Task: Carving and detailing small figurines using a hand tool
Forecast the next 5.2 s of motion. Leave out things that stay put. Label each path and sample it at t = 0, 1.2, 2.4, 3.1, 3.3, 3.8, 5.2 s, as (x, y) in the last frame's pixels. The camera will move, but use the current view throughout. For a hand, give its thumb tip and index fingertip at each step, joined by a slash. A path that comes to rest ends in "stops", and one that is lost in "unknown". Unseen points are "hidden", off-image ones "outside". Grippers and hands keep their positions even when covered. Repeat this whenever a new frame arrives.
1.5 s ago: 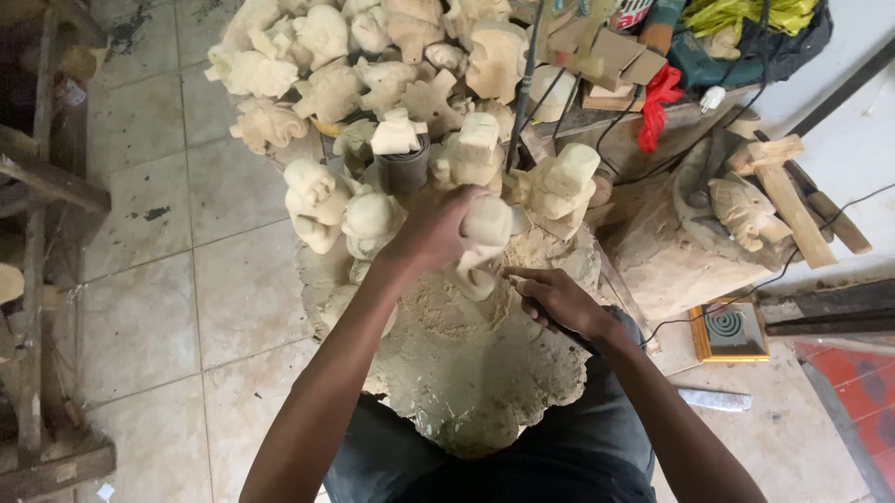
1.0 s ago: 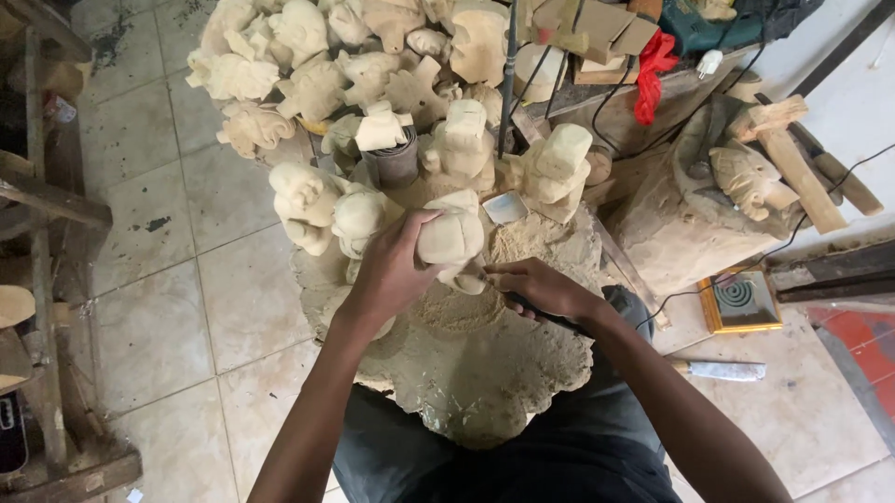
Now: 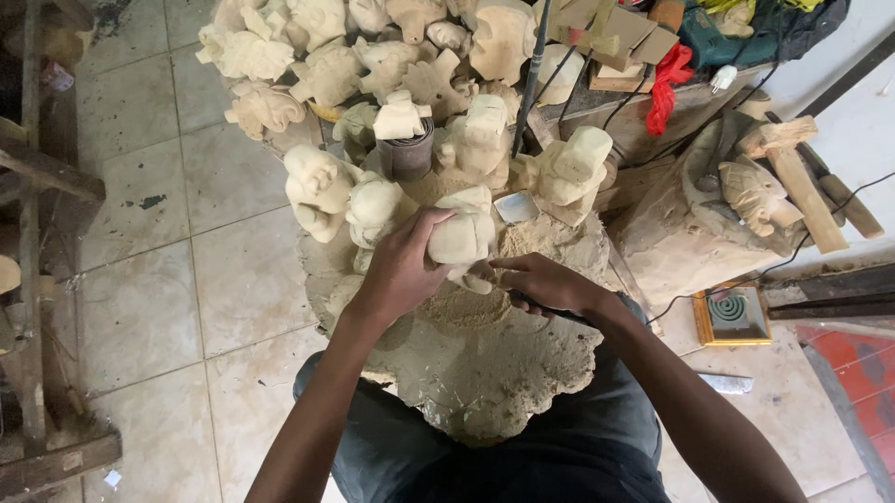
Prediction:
black corded rotary carving tool: (543, 307) (540, 290) (536, 288) (539, 303) (541, 308) (543, 323) (542, 312)
right hand: (499, 283)/(487, 268) (494, 275)/(487, 264) (480, 275)/(491, 254) (498, 283)/(494, 259) stops

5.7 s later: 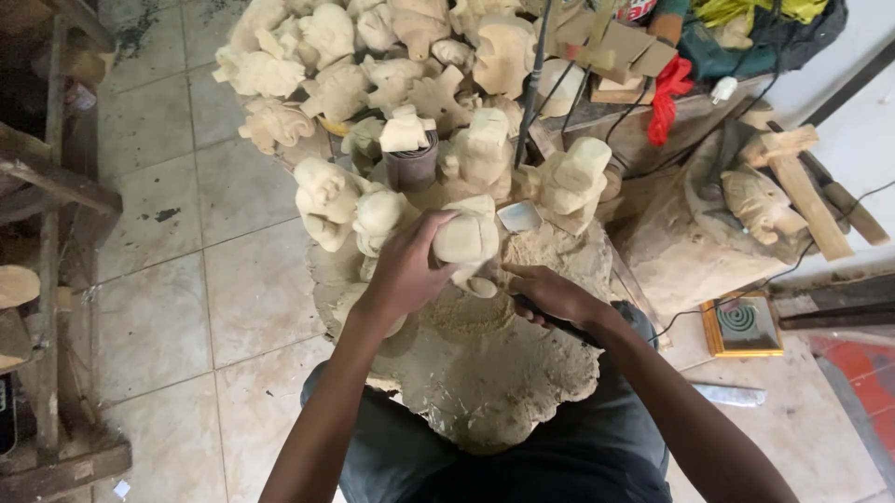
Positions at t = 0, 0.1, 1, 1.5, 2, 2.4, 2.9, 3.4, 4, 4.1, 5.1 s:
pale carved wooden figurine: (468, 242) (473, 238) (481, 229) (480, 231) (480, 234) (476, 232) (470, 224) (471, 218) stops
black corded rotary carving tool: (550, 317) (552, 316) (557, 299) (552, 305) (546, 318) (546, 309) (547, 289) stops
left hand: (455, 265)/(456, 212) (462, 261)/(461, 208) (492, 226)/(483, 179) (488, 228)/(475, 178) (487, 234)/(474, 181) (482, 230)/(477, 181) (484, 222)/(478, 174) (489, 219)/(481, 164) (489, 213)/(479, 155) (489, 211)/(480, 156) (487, 210)/(474, 152)
right hand: (511, 287)/(503, 267) (512, 284)/(504, 267) (521, 290)/(511, 252) (519, 288)/(514, 255) (510, 289)/(518, 256) (506, 289)/(510, 258) (507, 277)/(501, 250) (506, 268)/(504, 246) stops

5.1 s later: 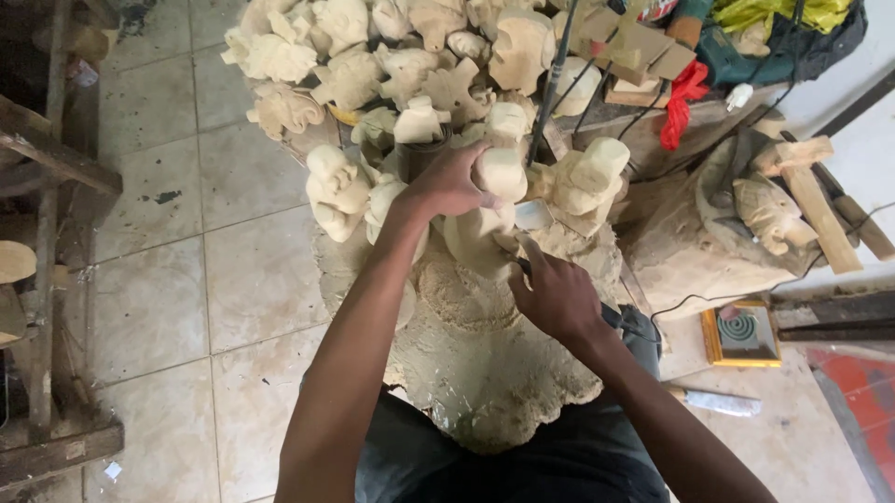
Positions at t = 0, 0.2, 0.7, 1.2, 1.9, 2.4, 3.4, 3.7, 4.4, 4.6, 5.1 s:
black corded rotary carving tool: (562, 289) (590, 293) (574, 275) (571, 272) (575, 271) (568, 272) (567, 281) (575, 284) stops
right hand: (516, 267)/(522, 242) (543, 275)/(545, 251) (527, 269)/(524, 238) (519, 265)/(518, 241) (525, 267)/(522, 245) (520, 265)/(521, 235) (524, 269)/(527, 243) (533, 269)/(535, 236) (524, 272)/(526, 242) (523, 268)/(528, 238) (529, 274)/(532, 248)

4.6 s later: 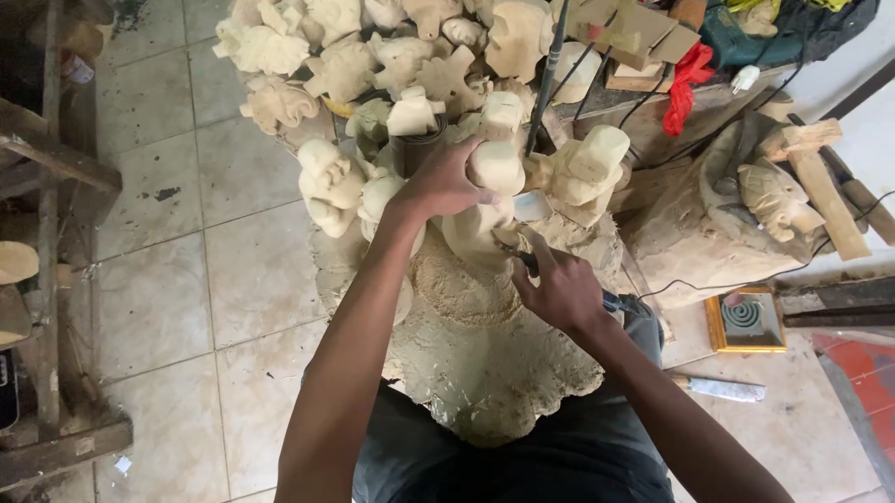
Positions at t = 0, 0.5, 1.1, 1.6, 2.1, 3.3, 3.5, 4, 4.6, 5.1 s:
pale carved wooden figurine: (484, 207) (486, 205) (484, 206) (481, 209) (504, 229) stops
black corded rotary carving tool: (562, 281) (567, 283) (567, 278) (567, 275) (572, 306) (544, 291) (543, 295) (547, 292) (547, 293) (543, 307)
left hand: (504, 202)/(494, 143) (502, 198)/(492, 149) (504, 203)/(496, 148) (499, 208)/(492, 148) (495, 238)/(516, 180) (491, 248)/(512, 192) stops
right hand: (516, 261)/(521, 231) (523, 268)/(525, 240) (518, 262)/(519, 231) (521, 264)/(523, 234) (520, 304)/(516, 270) (489, 295)/(479, 262) (492, 297)/(486, 271) (499, 294)/(488, 265) (495, 298)/(488, 265) (493, 300)/(487, 268)

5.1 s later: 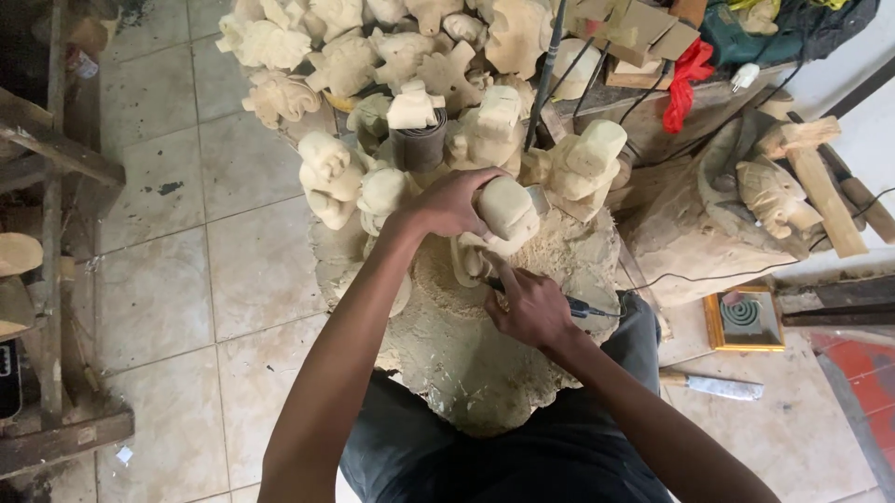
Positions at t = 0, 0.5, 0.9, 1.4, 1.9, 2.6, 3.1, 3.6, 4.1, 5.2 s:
pale carved wooden figurine: (498, 226) (497, 225) (498, 225) (498, 225) (501, 222) (502, 226) (500, 227) (488, 224) (478, 216) (476, 215)
black corded rotary carving tool: (538, 298) (534, 300) (534, 307) (533, 304) (544, 295) (547, 290) (565, 304) (569, 285) (561, 280) (559, 285)
left hand: (487, 239)/(511, 186) (488, 240)/(510, 186) (486, 240)/(511, 184) (489, 240)/(512, 185) (489, 239)/(512, 182) (491, 241)/(516, 185) (497, 237)/(512, 179) (495, 238)/(457, 199) (486, 226)/(448, 188) (485, 232)/(447, 192)
right hand: (490, 291)/(484, 258) (487, 291)/(484, 256) (494, 296)/(488, 255) (485, 294)/(485, 263) (494, 293)/(490, 263) (495, 290)/(494, 266) (514, 284)/(518, 268) (539, 258)/(533, 243) (534, 253)/(525, 240) (534, 260)/(519, 244)

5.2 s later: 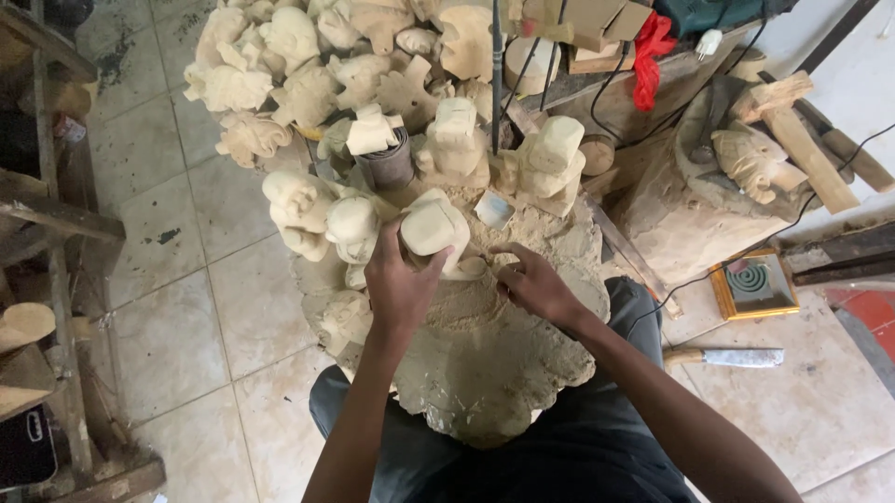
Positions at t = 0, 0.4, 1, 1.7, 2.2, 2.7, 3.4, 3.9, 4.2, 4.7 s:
pale carved wooden figurine: (436, 235) (435, 238) (437, 238) (437, 249) (429, 258) (439, 256) (431, 256) (444, 257) stops
left hand: (448, 249)/(403, 217) (447, 258)/(397, 228) (449, 264)/(405, 234) (442, 286)/(399, 269) (437, 295)/(390, 286) (451, 301)/(405, 283) (449, 298)/(396, 283) (452, 303)/(409, 279) stops
right hand: (503, 269)/(489, 254) (504, 271)/(490, 254) (502, 273)/(487, 255) (507, 281)/(496, 251) (496, 295)/(488, 273) (497, 288)/(491, 254) (501, 290)/(496, 256) (496, 295)/(499, 256) (494, 296)/(497, 255) (498, 295)/(494, 249)

